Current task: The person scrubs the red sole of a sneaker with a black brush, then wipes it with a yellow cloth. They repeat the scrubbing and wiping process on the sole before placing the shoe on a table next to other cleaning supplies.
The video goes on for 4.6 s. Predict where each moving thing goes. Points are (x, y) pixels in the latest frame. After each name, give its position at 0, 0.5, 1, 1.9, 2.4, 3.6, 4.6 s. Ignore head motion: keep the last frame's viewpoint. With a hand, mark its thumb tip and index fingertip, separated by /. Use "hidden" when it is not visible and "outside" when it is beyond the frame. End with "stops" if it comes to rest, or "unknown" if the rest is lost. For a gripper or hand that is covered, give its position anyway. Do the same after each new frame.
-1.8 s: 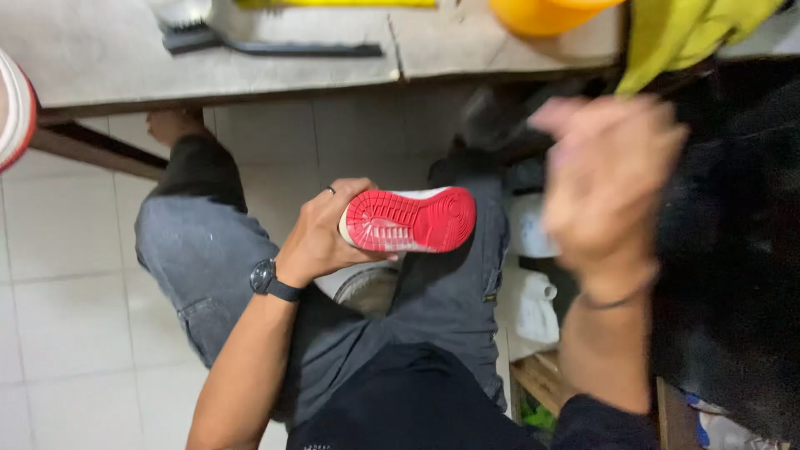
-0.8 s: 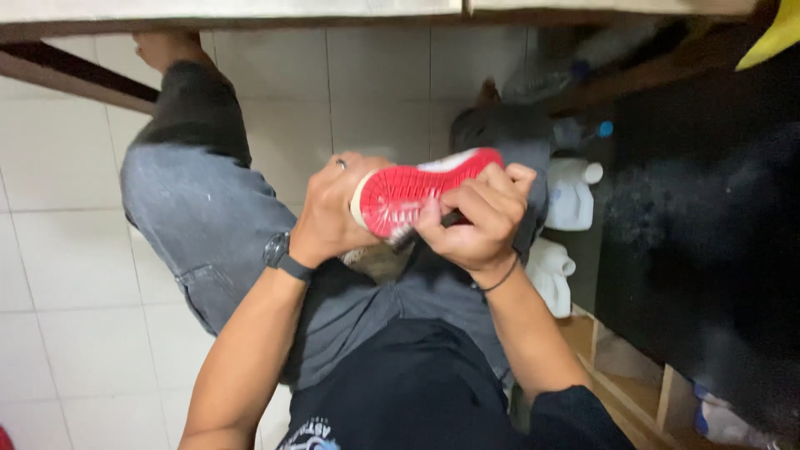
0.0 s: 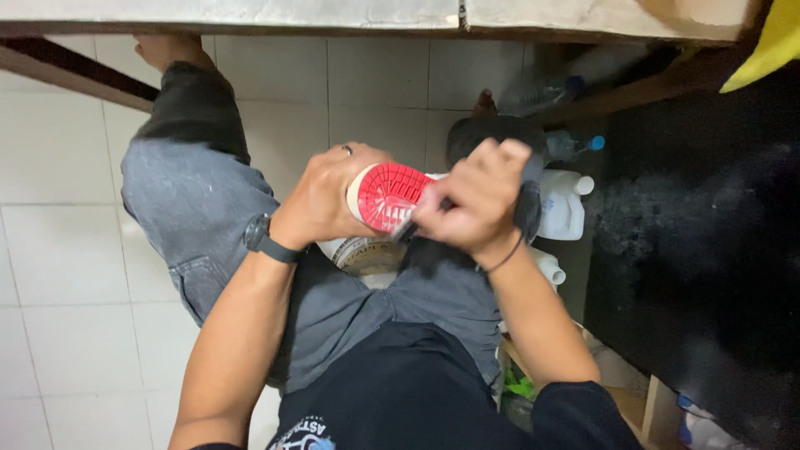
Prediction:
sneaker with red sole: (402, 200) (393, 203) (393, 206) (418, 214) (415, 213) (381, 203) (381, 203)
black scrubbing brush: (425, 217) (426, 216) (428, 207) (457, 157) (457, 149) (408, 204) (414, 201)
right hand: (425, 184)/(443, 206) (409, 187)/(432, 209) (416, 177)/(439, 200) (438, 137)/(465, 139) (442, 129)/(467, 129) (388, 177)/(413, 188) (392, 179)/(408, 176)

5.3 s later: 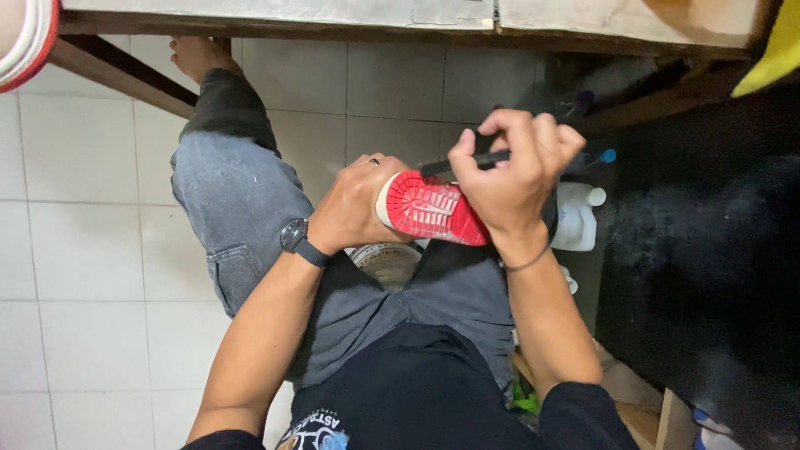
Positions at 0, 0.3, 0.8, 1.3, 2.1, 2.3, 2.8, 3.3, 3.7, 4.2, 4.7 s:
sneaker with red sole: (431, 209) (425, 209) (430, 210) (430, 210) (463, 201) (466, 197) (445, 202) (446, 212) (433, 210) (448, 209) (448, 209)
black scrubbing brush: (475, 160) (472, 163) (476, 155) (479, 173) outside outside (496, 200) (494, 180) (453, 202) (480, 159) (478, 156)
left hand: (425, 231)/(415, 183) (424, 235)/(411, 185) (426, 238)/(413, 186) (428, 235)/(414, 184) (448, 241)/(443, 154) (449, 239)/(444, 145) (443, 242)/(434, 163) (439, 237)/(428, 185) (439, 234)/(429, 184) (440, 228)/(431, 183) (437, 235)/(434, 181)
right hand: (464, 138)/(482, 138) (454, 138)/(473, 140) (463, 131)/(486, 125) (469, 149)/(487, 154) outside outside (486, 185)/(501, 178) (490, 157)/(507, 176) (447, 170)/(468, 186) (478, 132)/(487, 149) (477, 128)/(484, 144)

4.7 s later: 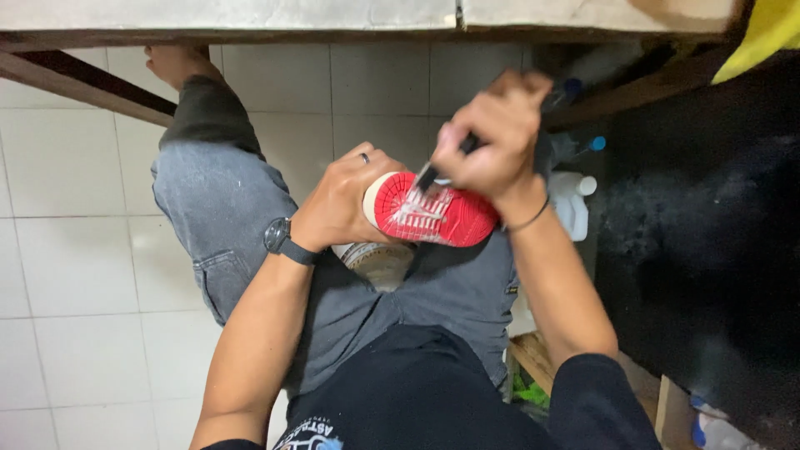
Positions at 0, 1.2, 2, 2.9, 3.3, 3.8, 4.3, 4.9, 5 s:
sneaker with red sole: (429, 210) (407, 207) (431, 201) (432, 196) (427, 198) (429, 199) (429, 182) (436, 179) (420, 172)
black scrubbing brush: (455, 155) (436, 194) (473, 156) (478, 160) (466, 182) (476, 167) (465, 179) (485, 146) (457, 193)
left hand: (419, 237)/(413, 182) (418, 232)/(405, 182) (416, 224)/(404, 175) (420, 225)/(401, 172) (419, 227)/(402, 173) (419, 232)/(399, 174) (414, 204)/(408, 161) (416, 204)/(408, 155) (416, 206)/(408, 154)
right hand: (453, 126)/(461, 142) (420, 169)/(440, 184) (466, 130)/(482, 147) (462, 138)/(485, 153) (457, 154)/(475, 170) (464, 144)/(480, 162) (464, 152)/(475, 167) (482, 124)/(497, 138) (450, 173)/(473, 183)

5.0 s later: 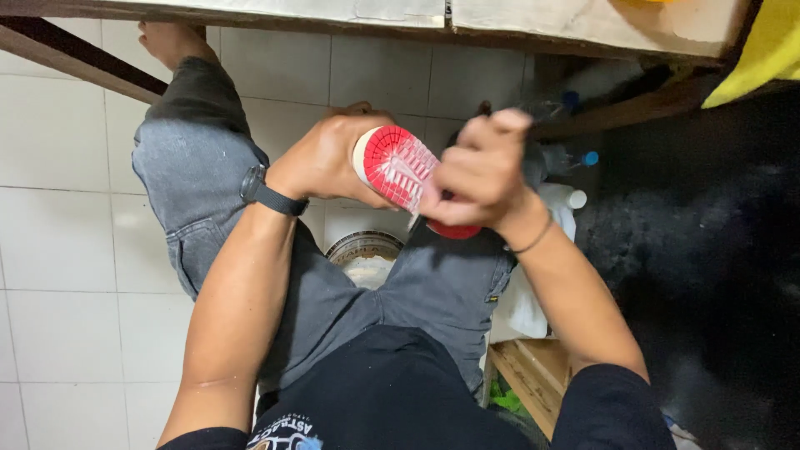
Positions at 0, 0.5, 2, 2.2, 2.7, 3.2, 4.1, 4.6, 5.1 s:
sneaker with red sole: (405, 172) (403, 175) (401, 175) (419, 184) (417, 184) (417, 188) (372, 169) (373, 174) (380, 184)
black scrubbing brush: (440, 198) (429, 207) (427, 193) (450, 158) (449, 150) (446, 145) (389, 193) (398, 191) (415, 179)
left hand: (399, 208)/(394, 153) (398, 214)/(398, 151) (395, 209)/(390, 158) (399, 207)/(386, 157) (395, 216)/(394, 154) (393, 216)/(389, 156) (388, 220)/(385, 161) (395, 222)/(389, 163) (390, 226)/(383, 165)
right hand: (434, 177)/(457, 188) (433, 174)/(457, 191) (445, 151)/(462, 171) (441, 129)/(462, 147) (439, 121)/(463, 139) (436, 119)/(459, 136) (382, 163)/(403, 186) (387, 160)/(409, 182) (409, 152)/(427, 169)

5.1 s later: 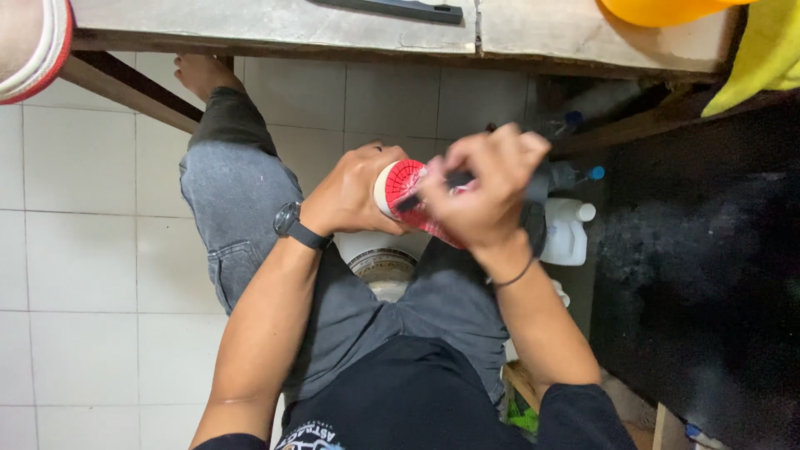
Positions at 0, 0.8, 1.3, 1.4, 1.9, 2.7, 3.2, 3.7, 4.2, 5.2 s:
sneaker with red sole: (406, 194) (401, 194) (426, 207) (406, 203) (403, 201) (418, 202) (421, 210) (424, 205) (428, 205) (436, 202)
black scrubbing brush: (442, 186) (436, 185) (458, 157) (429, 180) (439, 179) (455, 190) (454, 191) (459, 182) (467, 180) (481, 172)
right hand: (437, 162)/(455, 176) (426, 160)/(443, 175) (449, 131)/(463, 142) (421, 156)/(437, 171) (425, 154)/(440, 163) (448, 166)/(455, 172) (434, 177)/(442, 175) (444, 169)/(449, 164) (448, 166)/(455, 162) (471, 158)/(474, 151)

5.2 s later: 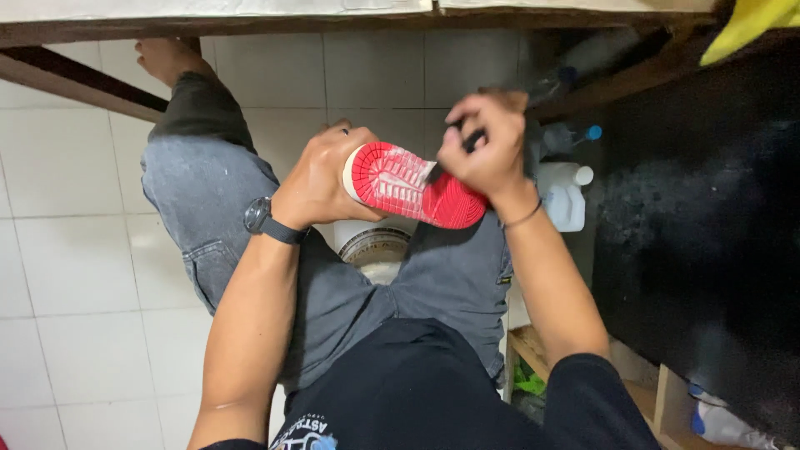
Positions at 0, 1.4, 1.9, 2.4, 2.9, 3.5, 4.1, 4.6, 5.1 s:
sneaker with red sole: (414, 185) (396, 191) (403, 194) (411, 192) (409, 190) (399, 188) (393, 184) stops
black scrubbing brush: (460, 149) (428, 170) (420, 153) (427, 130) (425, 132) (429, 157) (433, 183) (441, 182) (441, 183)
right hand: (448, 134)/(450, 126) (406, 155)/(411, 149) (398, 137)/(399, 127) (409, 114)/(405, 105) (406, 119)/(404, 106) (412, 143)/(414, 135) (413, 168)/(415, 164) (422, 170)/(424, 166) (421, 173)/(421, 167)

